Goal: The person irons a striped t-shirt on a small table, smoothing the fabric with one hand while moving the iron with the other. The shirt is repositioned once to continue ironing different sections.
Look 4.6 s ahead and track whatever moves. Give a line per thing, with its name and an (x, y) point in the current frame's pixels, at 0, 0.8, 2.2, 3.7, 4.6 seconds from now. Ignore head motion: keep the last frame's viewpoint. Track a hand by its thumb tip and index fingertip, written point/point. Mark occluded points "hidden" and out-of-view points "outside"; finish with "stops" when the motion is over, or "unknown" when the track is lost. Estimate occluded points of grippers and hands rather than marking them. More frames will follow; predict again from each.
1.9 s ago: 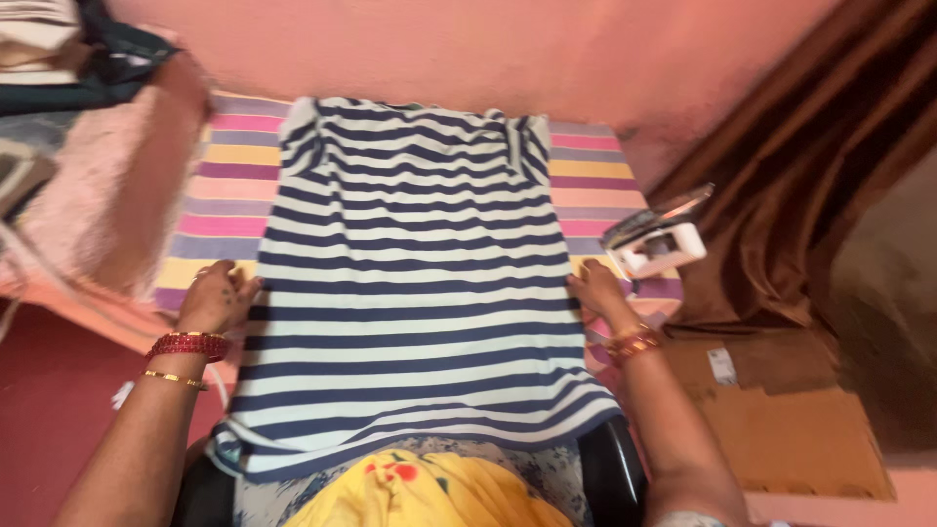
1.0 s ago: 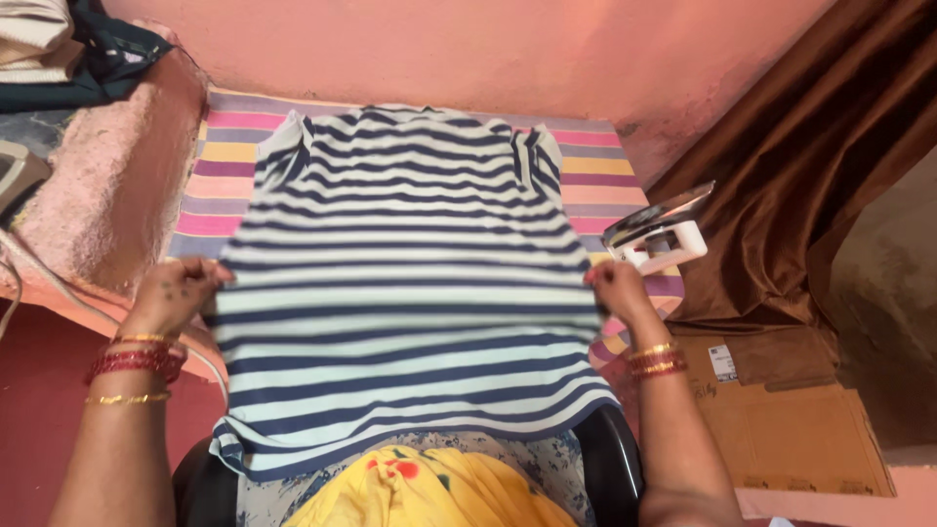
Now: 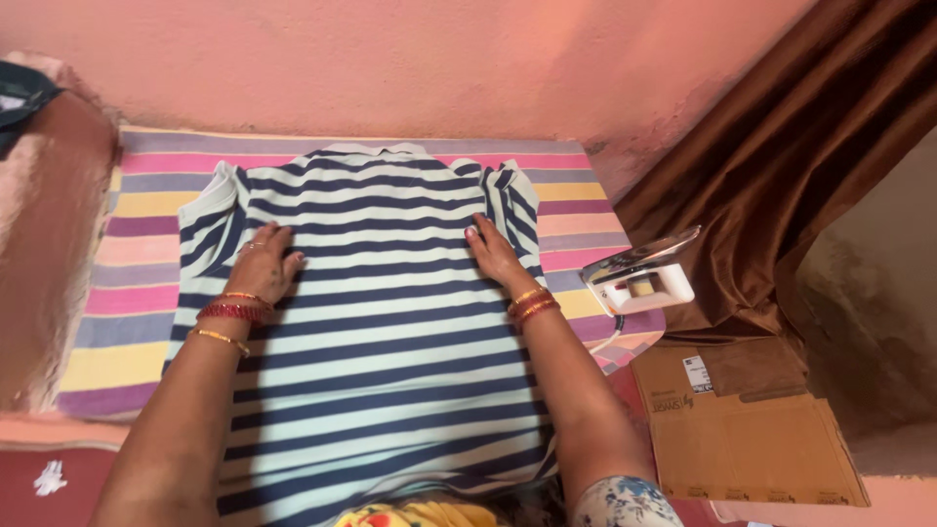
navy and white striped t-shirt: (381, 315) (392, 292) (375, 318) (353, 325) (353, 325)
white and chrome clothes iron: (640, 277) (640, 277) (640, 277) (644, 283) (840, 380)
left hand: (299, 252)/(287, 227) (257, 170)/(238, 141) (237, 277)/(204, 247) (203, 408)/(163, 344) (485, 501)/(487, 443)
right hand: (470, 231)/(479, 215) (493, 170)/(497, 153) (484, 267)/(509, 237) (639, 286)/(665, 275) (857, 357)/(881, 349)

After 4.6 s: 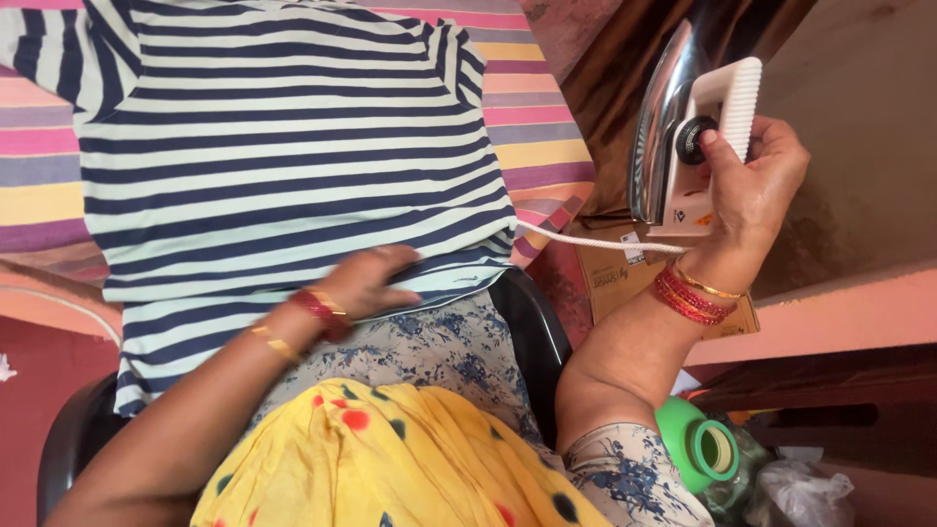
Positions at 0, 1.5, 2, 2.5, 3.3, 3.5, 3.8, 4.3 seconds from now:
white and chrome clothes iron: (691, 139) (386, 170) (304, 193) (245, 141) (200, 131) (171, 133) (146, 120) (128, 125)
left hand: (415, 302)/(416, 260) (322, 209)/(329, 188) (183, 166)/(279, 179) (108, 151)/(143, 153) (29, 156)/(56, 149) (30, 155)/(61, 152) (42, 166)/(74, 173) (112, 203)/(99, 227)
right hand: (710, 132)/(728, 123) (416, 167)/(410, 129) (320, 182)/(315, 154) (229, 111)/(228, 96) (227, 128)/(169, 78) (208, 125)/(139, 78) (185, 108)/(114, 60) (160, 111)/(89, 64)

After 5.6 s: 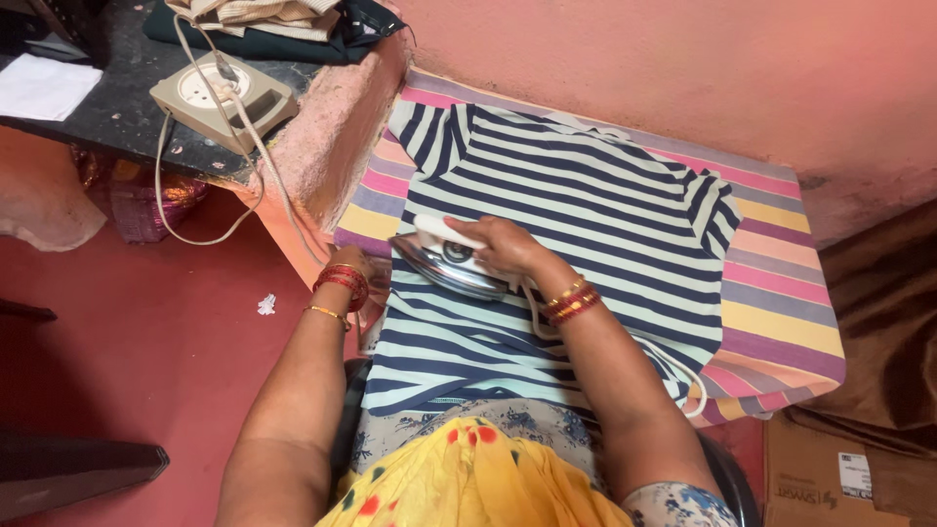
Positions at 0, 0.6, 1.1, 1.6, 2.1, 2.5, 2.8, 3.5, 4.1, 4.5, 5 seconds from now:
white and chrome clothes iron: (451, 258) (478, 239) (485, 217) (490, 191) (490, 168) (492, 144) (491, 142) (515, 155) (511, 187) (520, 234) (516, 251)
left hand: (379, 270)/(365, 263) (417, 251)/(421, 235) (414, 258)/(417, 237) (432, 267)/(413, 231) (448, 296)/(441, 235) (445, 297)/(448, 232) (443, 297)/(450, 232) (445, 297)/(451, 232) (444, 298)/(451, 234) (442, 299)/(452, 236) (436, 299)/(449, 239)
right hand: (478, 257)/(443, 218) (485, 232)/(482, 194) (485, 208)/(490, 167) (493, 184)/(499, 146) (492, 157)/(499, 122) (495, 133)/(502, 100) (492, 129)/(502, 95) (522, 134)/(527, 111) (513, 173)/(523, 142) (523, 223)/(533, 192) (520, 234)/(543, 209)

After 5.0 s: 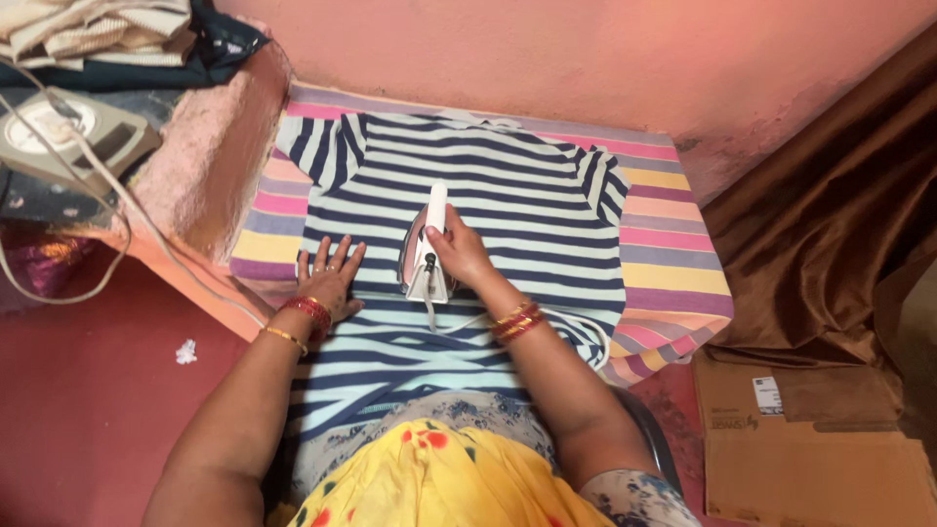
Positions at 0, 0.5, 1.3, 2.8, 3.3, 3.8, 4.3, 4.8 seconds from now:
white and chrome clothes iron: (429, 246) (446, 244) (450, 232) (472, 172) (504, 171) (507, 184) (531, 176) (546, 178)
left hand: (360, 308)/(362, 246) (413, 237)/(404, 224) (445, 221)/(436, 211) (474, 155)/(462, 150) (510, 159)/(495, 152) (511, 172)/(501, 162) (530, 164)/(524, 149) (546, 158)/(540, 149)
right hand: (427, 228)/(448, 199) (534, 416)/(533, 370) (550, 451)/(530, 417) (550, 433)/(526, 412) (550, 438)/(526, 413) (555, 436)/(529, 409) (552, 438)/(530, 415) (544, 435)/(521, 416)

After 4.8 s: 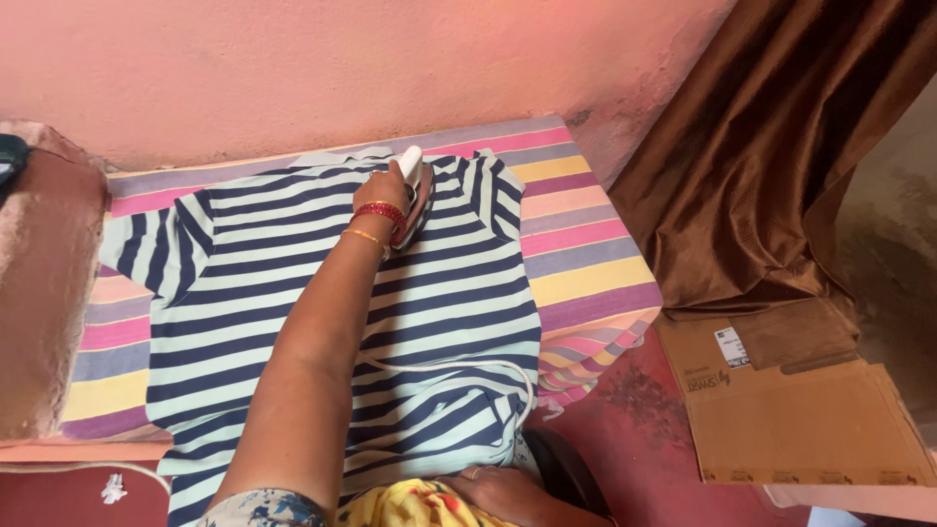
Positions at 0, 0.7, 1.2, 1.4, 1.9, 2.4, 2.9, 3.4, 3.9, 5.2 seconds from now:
white and chrome clothes iron: (408, 199) (430, 207) (428, 217) (428, 225) (429, 224) (428, 237) (430, 247) (436, 255) (439, 262) (461, 282)
left hand: (398, 179)/(392, 169) (417, 191)/(416, 171) (409, 204)/(415, 176) (409, 214)/(416, 184) (409, 217)/(415, 185) (410, 229)/(415, 198) (411, 242)/(418, 204) (414, 248)/(424, 212) (421, 257)/(430, 220) (445, 280)/(453, 240)
right hand: (464, 497)/(438, 480) (463, 494)/(438, 478) (459, 489)/(433, 477) (455, 499)/(432, 482) (448, 502)/(430, 477) (443, 499)/(428, 475) (440, 503)/(425, 477) (435, 507)/(423, 478) (428, 507)/(417, 478) (421, 505)/(412, 475)

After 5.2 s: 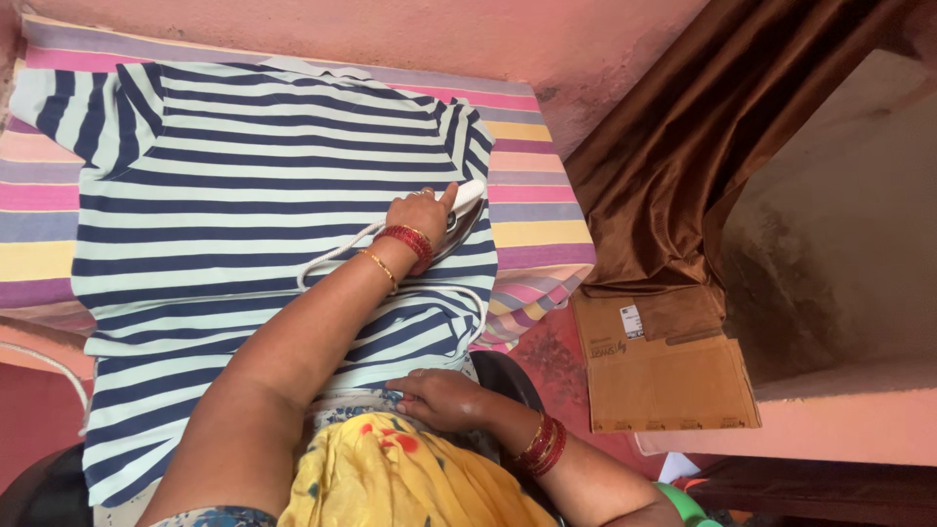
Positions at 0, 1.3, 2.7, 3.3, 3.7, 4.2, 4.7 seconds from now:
white and chrome clothes iron: (454, 222) (459, 249) (394, 195) (378, 182) (396, 140) (403, 140) (418, 136)
left hand: (441, 217)/(453, 183) (457, 248)/(466, 206) (401, 186)/(389, 149) (377, 168)/(365, 138) (397, 130)/(384, 102) (412, 124)/(394, 104) (425, 118)/(410, 106)

